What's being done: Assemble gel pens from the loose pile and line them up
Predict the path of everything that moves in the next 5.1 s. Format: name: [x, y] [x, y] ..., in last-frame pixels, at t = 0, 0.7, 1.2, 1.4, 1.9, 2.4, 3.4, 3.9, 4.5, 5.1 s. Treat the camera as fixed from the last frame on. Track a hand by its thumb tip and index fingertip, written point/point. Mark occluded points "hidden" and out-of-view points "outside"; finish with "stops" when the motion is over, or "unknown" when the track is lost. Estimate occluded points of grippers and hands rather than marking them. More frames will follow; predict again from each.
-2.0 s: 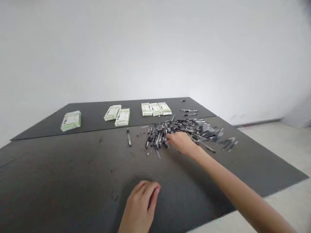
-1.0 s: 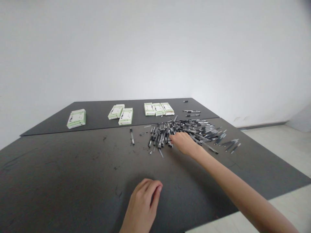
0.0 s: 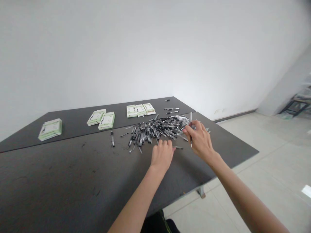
clear pen barrel with black grip: [177, 148] [167, 154] [160, 150] [150, 152] [138, 158] [139, 159] [136, 159] [136, 160] [136, 158] [132, 163]
black ink refill: [191, 126] [174, 157] [164, 163] [157, 172] [151, 177] [153, 121] [140, 123] [141, 125] [138, 129] [133, 141]
left hand: [174, 152]/[171, 144] [168, 155]/[168, 147] [158, 153]/[159, 150] [152, 154]/[156, 149] [140, 159]/[145, 157] [141, 163]/[144, 161] [139, 164]/[142, 161] [139, 164]/[142, 162] [139, 164]/[141, 163] [136, 162]/[141, 160]
right hand: [185, 131]/[185, 132] [169, 160]/[175, 161] [166, 165]/[166, 167] [158, 173]/[156, 171] [147, 177]/[142, 176] [147, 107]/[147, 124] [134, 111]/[136, 130] [133, 113]/[137, 130] [131, 118]/[133, 134] [124, 136]/[122, 140]

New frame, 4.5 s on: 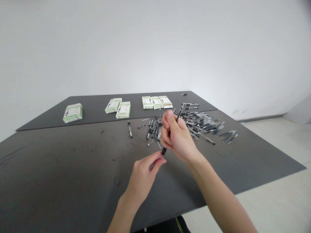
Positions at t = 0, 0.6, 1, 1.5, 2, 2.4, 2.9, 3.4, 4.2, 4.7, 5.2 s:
clear pen barrel with black grip: [162, 154] [159, 159] [159, 159] [142, 156] [128, 161] [127, 164] [131, 165] [130, 163] [125, 163] stops
black ink refill: [175, 123] [162, 135] [160, 149] [148, 144] [137, 149] [138, 152] [143, 155] [141, 154] [137, 153] stops
left hand: [164, 160]/[166, 159] [161, 158]/[165, 156] [161, 158]/[165, 155] [143, 162]/[146, 156] [125, 170]/[126, 164] [123, 173]/[126, 165] [126, 171]/[129, 165] [126, 170]/[129, 162] [121, 171]/[124, 162] stops
right hand: [169, 108]/[166, 128] [154, 128]/[148, 132] [155, 134]/[152, 122] [178, 119]/[176, 121] [156, 144]/[152, 145] [152, 145]/[149, 143] [151, 146]/[149, 145] [151, 148]/[148, 148] [148, 148]/[148, 146] [147, 149]/[152, 150] [147, 147]/[149, 145]

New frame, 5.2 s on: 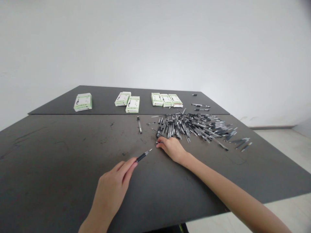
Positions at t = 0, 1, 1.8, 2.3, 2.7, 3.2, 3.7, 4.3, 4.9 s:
clear pen barrel with black grip: [138, 159] [142, 162] [146, 166] [147, 166] stops
black ink refill: [149, 151] [155, 154] [160, 159] hidden hidden hidden hidden hidden hidden
silver pen tip cone: [157, 142] [164, 150] [165, 157] [163, 160] [162, 163] [161, 159] [161, 160] stops
left hand: [134, 165]/[136, 159] [136, 170]/[141, 160] [141, 171]/[146, 162] [142, 171]/[146, 163] [144, 171]/[149, 166] [144, 169]/[147, 164] [143, 170]/[148, 166] [144, 171]/[149, 165] [144, 172]/[150, 166]
right hand: [157, 145]/[159, 142] [165, 151]/[166, 155] [166, 156]/[167, 162] [165, 157]/[163, 162] [164, 164]/[163, 165] [161, 151]/[169, 167] [164, 163]/[158, 161] [164, 157]/[166, 159] [162, 163]/[166, 164]

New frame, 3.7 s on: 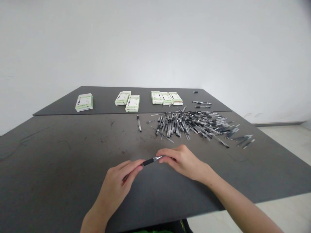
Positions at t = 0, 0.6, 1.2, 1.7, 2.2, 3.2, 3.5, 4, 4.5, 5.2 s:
clear pen barrel with black grip: [145, 163] [146, 163] [147, 164] [148, 165] [148, 165] [146, 167] [146, 165] [150, 165] [139, 164] [135, 157]
silver pen tip cone: [158, 158] [159, 158] [160, 159] [158, 161] [157, 162] [158, 163] [157, 162] [162, 160] [152, 156] [145, 147]
clear pen cap with black clip: hidden hidden hidden hidden hidden hidden hidden hidden [149, 123] [152, 117]
left hand: [141, 167]/[145, 164] [141, 168]/[146, 162] [142, 169]/[148, 163] [143, 169]/[148, 164] [143, 170]/[147, 165] [141, 170]/[146, 166] [141, 170]/[145, 166] [144, 169]/[147, 164] [134, 168]/[136, 172] [130, 161]/[134, 165]
right hand: [160, 161]/[155, 158] [161, 154]/[164, 157] [159, 160]/[164, 162] [158, 162]/[165, 167] [159, 162]/[163, 168] [159, 166]/[157, 166] [159, 163]/[160, 168] [169, 148]/[170, 156] [146, 123]/[147, 118] [149, 112]/[147, 115]

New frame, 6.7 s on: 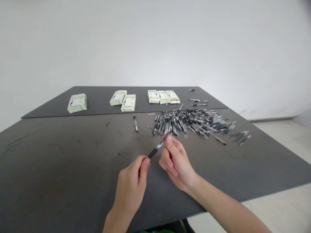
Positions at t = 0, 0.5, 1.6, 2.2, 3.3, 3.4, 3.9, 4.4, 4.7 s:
clear pen barrel with black grip: [151, 156] [151, 156] [154, 168] [155, 167] [115, 126] [113, 126] [106, 137] [105, 139] [106, 134]
clear pen cap with black clip: [163, 140] [161, 145] [167, 162] [167, 159] [117, 114] [115, 116] [112, 119] [110, 122] [109, 124]
left hand: [146, 161]/[149, 166] [147, 161]/[149, 167] [150, 171]/[151, 170] [152, 170]/[155, 175] [115, 185]/[113, 169] [117, 185]/[117, 170] [120, 183]/[125, 172] [120, 182]/[125, 179] [121, 182]/[125, 178]
right hand: [167, 136]/[162, 142] [164, 140]/[159, 149] [174, 129]/[146, 125] [187, 122]/[153, 108] [114, 109]/[119, 117] [112, 114]/[117, 117] [105, 128]/[109, 124] [98, 124]/[109, 128] [103, 106]/[112, 113]

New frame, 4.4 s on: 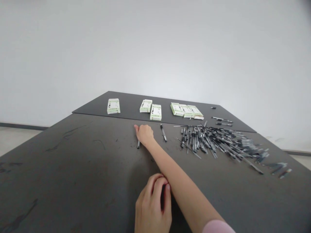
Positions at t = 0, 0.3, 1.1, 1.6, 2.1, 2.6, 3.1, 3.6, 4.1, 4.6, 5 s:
clear pen barrel with black grip: [163, 133] [163, 133] [164, 132] [178, 153] [187, 175] [184, 177] [183, 172] [185, 172] [187, 171] stops
black ink refill: hidden hidden hidden hidden hidden hidden [182, 145] [197, 130] [227, 144] [223, 144] [219, 146]
left hand: [166, 187]/[169, 184] [168, 186]/[170, 183] [173, 184]/[173, 181] [168, 160]/[167, 155] [195, 173]/[191, 165] [189, 171]/[186, 165] [189, 173]/[188, 167] [189, 172]/[189, 167] [191, 172]/[191, 167] stops
right hand: [136, 127]/[141, 131] [149, 113]/[151, 119] [160, 134]/[162, 131] [180, 163]/[181, 169] [186, 193]/[186, 189] [187, 143]/[187, 142] [179, 141]/[180, 137] [192, 123]/[190, 128] [236, 121]/[228, 135] [229, 125]/[222, 138] [221, 129]/[218, 142]

